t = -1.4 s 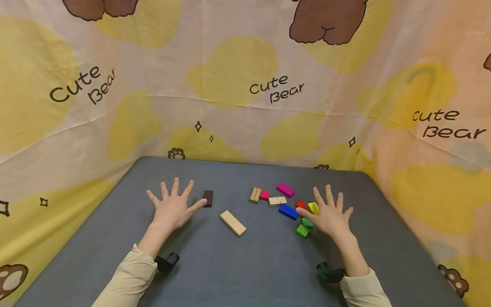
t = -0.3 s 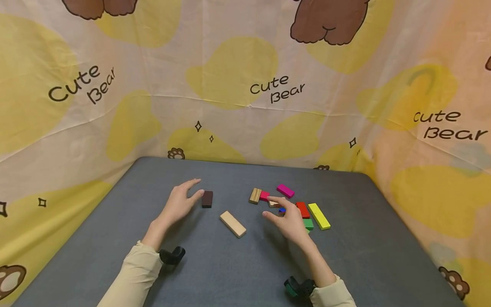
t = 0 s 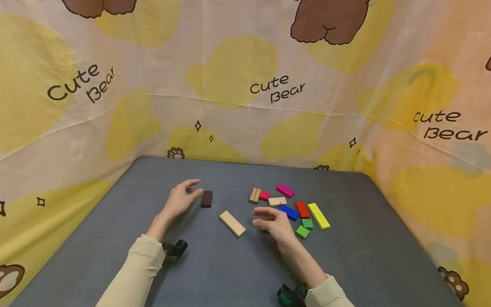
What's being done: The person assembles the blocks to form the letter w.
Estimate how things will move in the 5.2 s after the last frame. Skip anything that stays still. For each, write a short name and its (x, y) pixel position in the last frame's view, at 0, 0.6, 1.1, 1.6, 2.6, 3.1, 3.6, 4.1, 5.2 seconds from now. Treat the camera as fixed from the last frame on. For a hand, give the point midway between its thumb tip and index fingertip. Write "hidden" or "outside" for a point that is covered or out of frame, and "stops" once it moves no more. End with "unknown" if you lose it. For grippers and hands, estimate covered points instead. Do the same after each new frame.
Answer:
long pale wooden block: (232, 223) (232, 223) (232, 223) (230, 223) (218, 215) stops
left hand: (197, 186) (197, 188) (202, 192) (202, 192) (203, 194) (203, 194) (209, 199) (211, 203) (210, 204)
right hand: (252, 216) (244, 224) (239, 226) (234, 228) (219, 222) (219, 222) (219, 222) (220, 223) (228, 216)

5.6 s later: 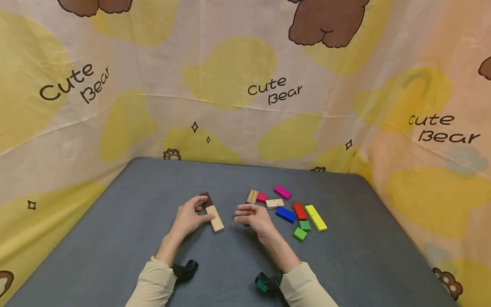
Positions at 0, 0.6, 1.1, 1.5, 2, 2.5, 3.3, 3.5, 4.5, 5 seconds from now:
small pink square block: (262, 198) (262, 198) (262, 198) (262, 198) (261, 197) (262, 197) (264, 194) (264, 194) (249, 215) (238, 228)
right hand: (233, 213) (242, 208) (254, 197) (259, 195) (259, 196) (260, 197) (262, 194) (262, 193) (247, 212) (236, 228)

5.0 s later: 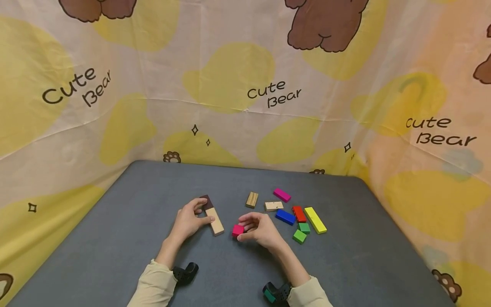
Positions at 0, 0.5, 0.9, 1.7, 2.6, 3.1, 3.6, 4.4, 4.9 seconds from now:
small pink square block: (238, 230) (228, 237) stops
right hand: (236, 230) (228, 235) (226, 235) (226, 235) (226, 233) (246, 218) (256, 208) (256, 197) (253, 198)

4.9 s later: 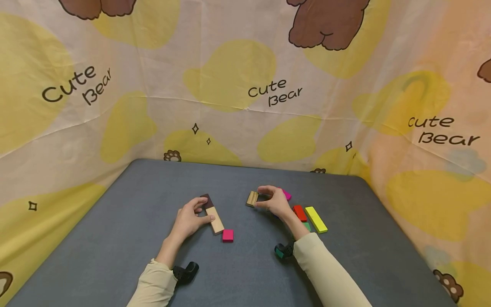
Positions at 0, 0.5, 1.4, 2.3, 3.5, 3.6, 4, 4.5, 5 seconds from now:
striped wooden block: (252, 199) (252, 199) (253, 198) (255, 197) (241, 219) (240, 220) stops
right hand: (253, 198) (253, 198) (252, 198) (255, 197) (241, 217) (240, 219) stops

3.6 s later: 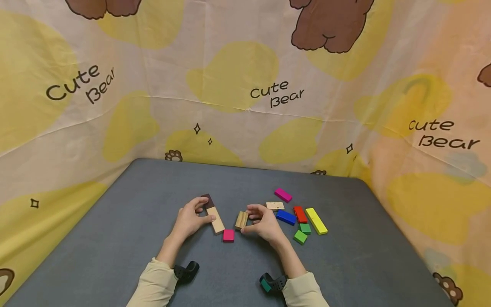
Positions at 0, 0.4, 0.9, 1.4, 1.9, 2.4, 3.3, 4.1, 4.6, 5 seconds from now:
right hand: (241, 219) (239, 222) (239, 222) (239, 222) (239, 222) (239, 221) (239, 222) (239, 220) (259, 202) (270, 199)

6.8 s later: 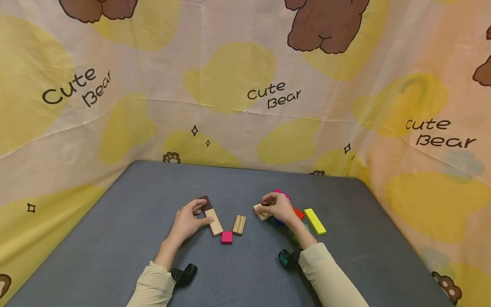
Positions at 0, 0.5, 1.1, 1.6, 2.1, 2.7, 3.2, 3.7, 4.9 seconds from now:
pale wooden block with dark spots: (261, 212) (256, 214) (257, 212) (253, 205) (248, 206) (246, 207) (244, 208) (244, 208) hidden
right hand: (257, 206) (255, 212) (255, 211) (252, 204) (246, 204) stops

